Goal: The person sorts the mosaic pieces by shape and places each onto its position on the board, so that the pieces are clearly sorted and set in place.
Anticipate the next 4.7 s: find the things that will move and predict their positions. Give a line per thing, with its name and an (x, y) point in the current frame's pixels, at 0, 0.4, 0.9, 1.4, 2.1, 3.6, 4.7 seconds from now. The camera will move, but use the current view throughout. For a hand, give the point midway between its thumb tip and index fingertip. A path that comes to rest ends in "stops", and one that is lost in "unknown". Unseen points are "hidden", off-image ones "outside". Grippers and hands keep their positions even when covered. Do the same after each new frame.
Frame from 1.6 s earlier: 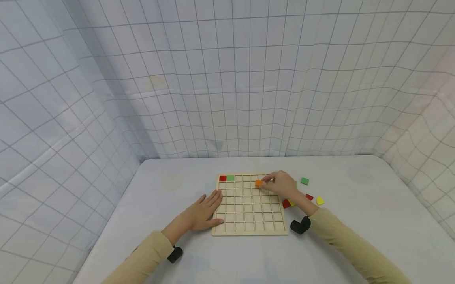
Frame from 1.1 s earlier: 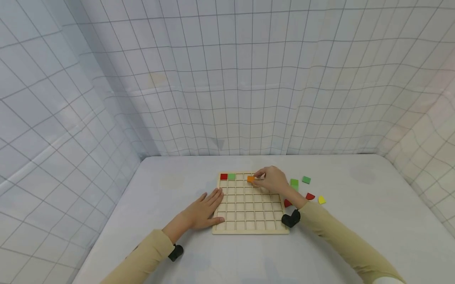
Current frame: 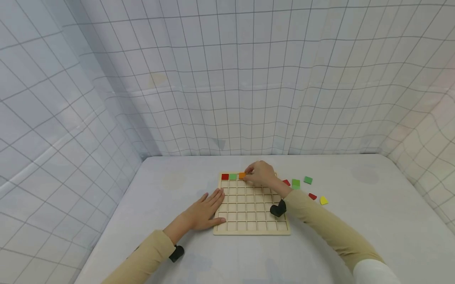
right hand: (237, 176) (236, 176) (235, 176) (235, 177) (238, 174) (282, 172) (300, 176)

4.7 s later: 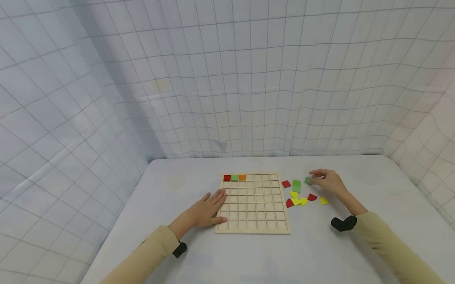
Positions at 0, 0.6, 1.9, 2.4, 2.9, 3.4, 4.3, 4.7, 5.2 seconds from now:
green square tile: (308, 181) (308, 180) (309, 181) (309, 180) (305, 180) (298, 180) (278, 181) (269, 183) (263, 182)
right hand: (300, 177) (301, 180) (304, 182) (303, 181) (299, 181) (292, 181) (271, 183) (263, 184) (256, 183)

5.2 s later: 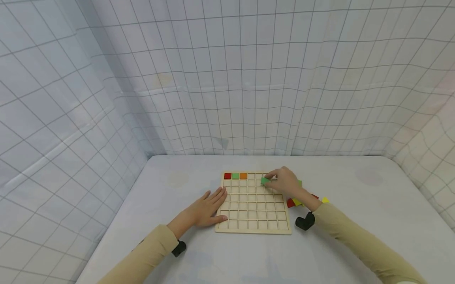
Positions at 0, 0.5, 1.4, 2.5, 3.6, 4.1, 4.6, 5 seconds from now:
green square tile: (264, 181) (261, 179) (256, 175) (252, 175) stops
right hand: (257, 182) (253, 180) (249, 175) (245, 175) (245, 175) (250, 171) (263, 168) (274, 170)

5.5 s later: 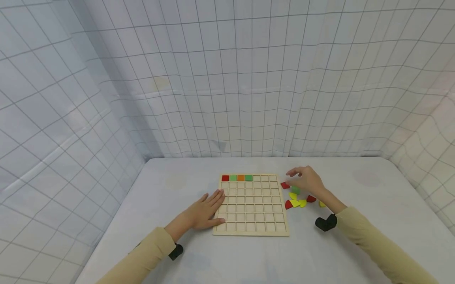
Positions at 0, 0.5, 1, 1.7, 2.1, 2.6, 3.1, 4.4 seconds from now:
red square tile: (285, 185) (285, 185) (285, 185) (285, 184) (285, 185) (287, 185) (286, 182) (266, 176)
right hand: (279, 179) (281, 183) (280, 184) (279, 185) (280, 186) (282, 186) (281, 182) (262, 177)

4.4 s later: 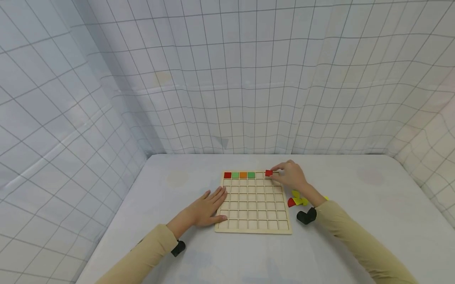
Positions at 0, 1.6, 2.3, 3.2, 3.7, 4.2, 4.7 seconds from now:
red square tile: (269, 173) (259, 174) stops
right hand: (264, 174) (253, 174) (253, 174) (260, 173) (271, 173) (284, 178) (291, 182)

